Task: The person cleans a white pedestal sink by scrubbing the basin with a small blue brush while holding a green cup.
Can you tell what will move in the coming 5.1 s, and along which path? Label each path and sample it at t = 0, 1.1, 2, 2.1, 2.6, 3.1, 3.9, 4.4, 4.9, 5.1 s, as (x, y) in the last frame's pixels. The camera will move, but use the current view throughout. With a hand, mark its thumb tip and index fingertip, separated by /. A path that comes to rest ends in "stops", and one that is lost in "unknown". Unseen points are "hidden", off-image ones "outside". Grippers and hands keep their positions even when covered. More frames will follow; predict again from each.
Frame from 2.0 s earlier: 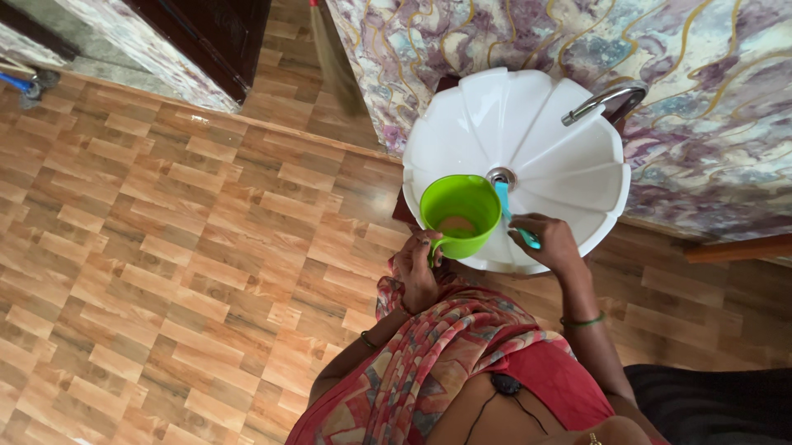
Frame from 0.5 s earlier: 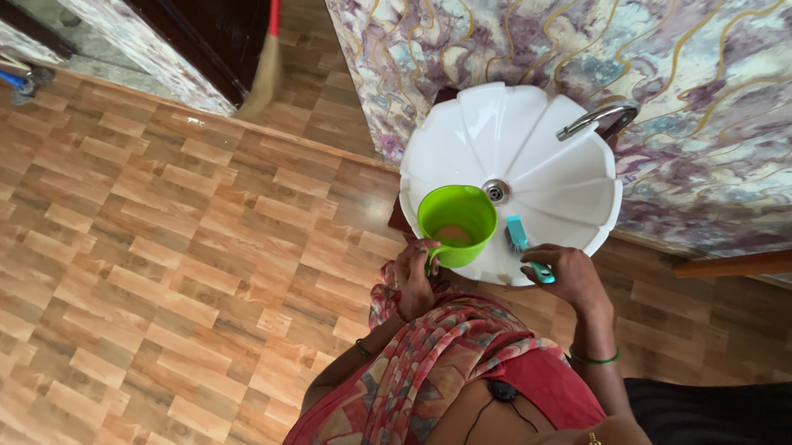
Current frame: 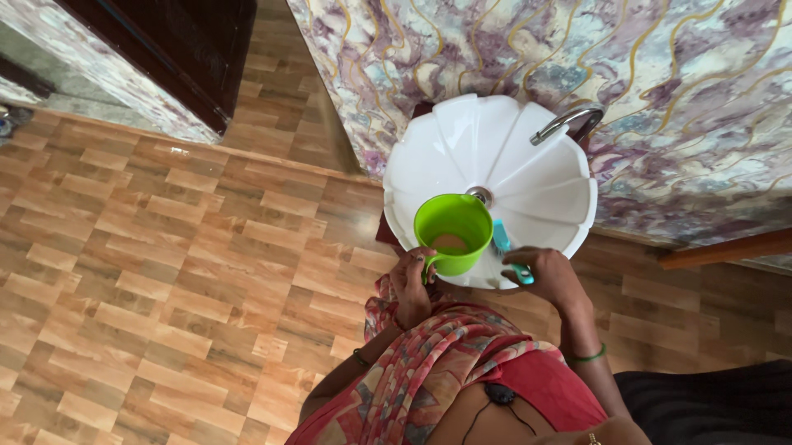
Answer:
green plastic mug: (453, 232) (452, 221) (453, 223) (454, 225) (448, 219) (449, 216) (456, 221) stops
small blue scrub brush: (510, 253) (503, 254) (498, 233) (494, 231) (494, 227) (493, 239) (496, 236) (493, 233) (501, 249) (498, 231)
left hand: (418, 257)/(432, 254) (415, 242)/(429, 242) (414, 241)/(427, 242) (414, 241)/(426, 241) (409, 238)/(421, 239) (411, 236)/(423, 237) stops
right hand: (507, 275)/(506, 260) (496, 278)/(499, 263) (485, 259)/(491, 244) (481, 258)/(486, 240) (483, 254)/(489, 236) (478, 265)/(483, 247) (481, 258)/(488, 241) (478, 252)/(486, 234) (489, 275)/(495, 258) (483, 255)/(491, 238)

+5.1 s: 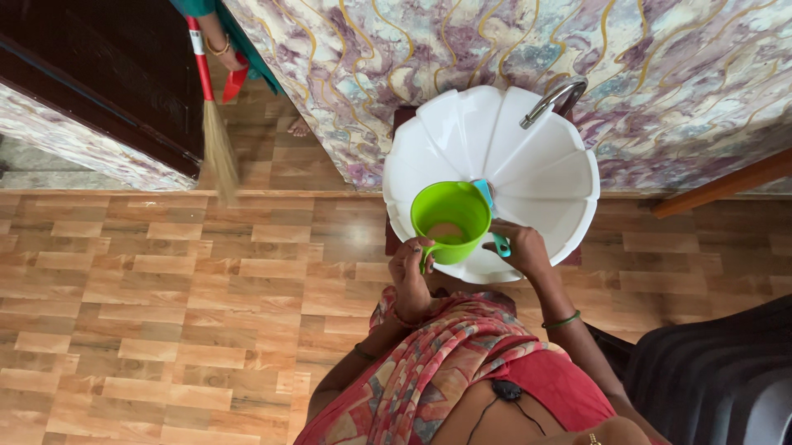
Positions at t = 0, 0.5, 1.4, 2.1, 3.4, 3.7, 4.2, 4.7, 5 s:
small blue scrub brush: (494, 220) (497, 221) (518, 234) (550, 204) (515, 198) (512, 186) (495, 199) (502, 206) (501, 182)
right hand: (485, 246)/(488, 228) (492, 248)/(494, 230) (511, 260)/(514, 242) (543, 228)/(545, 216) (525, 224)/(510, 213) (521, 211)/(509, 201) (510, 223)/(494, 212) (504, 224)/(501, 217) (507, 199)/(499, 191)

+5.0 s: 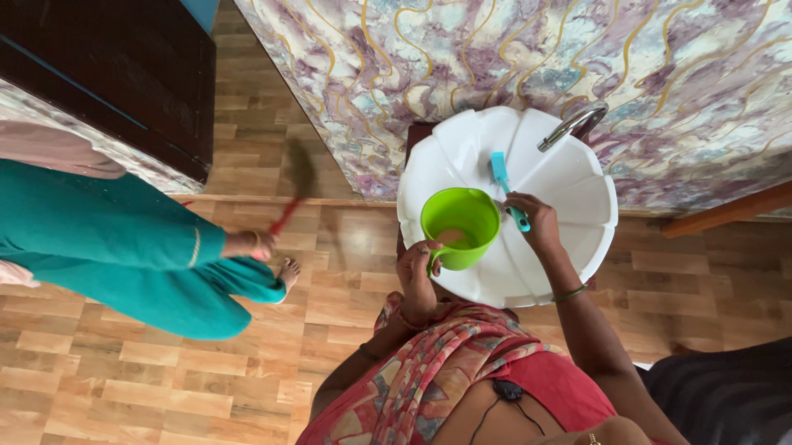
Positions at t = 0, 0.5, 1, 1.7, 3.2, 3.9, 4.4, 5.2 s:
green plastic mug: (460, 227) (450, 224) (445, 224) (443, 227) (421, 228) stops
small blue scrub brush: (509, 193) (504, 229) (505, 242) (502, 222) (488, 254) (477, 256) (468, 255) (483, 223)
left hand: (424, 251)/(436, 248) (416, 250)/(429, 247) (413, 251)/(426, 247) (411, 254)/(424, 250) (396, 263)/(409, 257) stops
right hand: (515, 210)/(507, 202) (508, 244)/(503, 237) (506, 255)/(504, 248) (505, 241)/(502, 232) (497, 272)/(491, 261) (479, 267)/(475, 256) (473, 264)/(469, 253) (487, 237)/(484, 230)

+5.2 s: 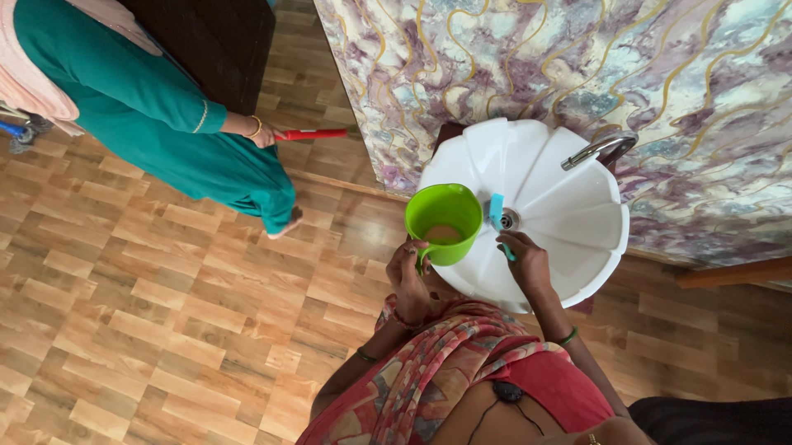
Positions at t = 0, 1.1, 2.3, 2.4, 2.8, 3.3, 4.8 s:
green plastic mug: (444, 224) (446, 224) (431, 212) (429, 208) (444, 214) (459, 249) (475, 246)
small blue scrub brush: (500, 230) (510, 227) (526, 279) (528, 290) (520, 270) (515, 282) (504, 284)
left hand: (411, 250)/(427, 247) (412, 253)/(426, 251) (400, 260)/(402, 252) (398, 259)/(400, 250) (407, 261)/(410, 255) (426, 279)/(428, 270) (449, 261)/(452, 255)
right hand: (501, 245)/(499, 237) (513, 251)/(509, 242) (529, 307)/(533, 286) (531, 323)/(537, 301) (516, 302)/(521, 282) (508, 306)/(510, 289) (502, 285)/(502, 270)

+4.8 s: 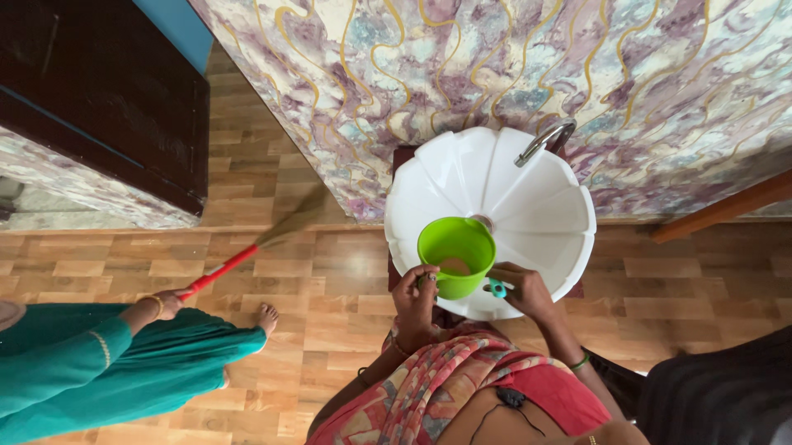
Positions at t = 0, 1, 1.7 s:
small blue scrub brush: (491, 286) (501, 268) (498, 256)

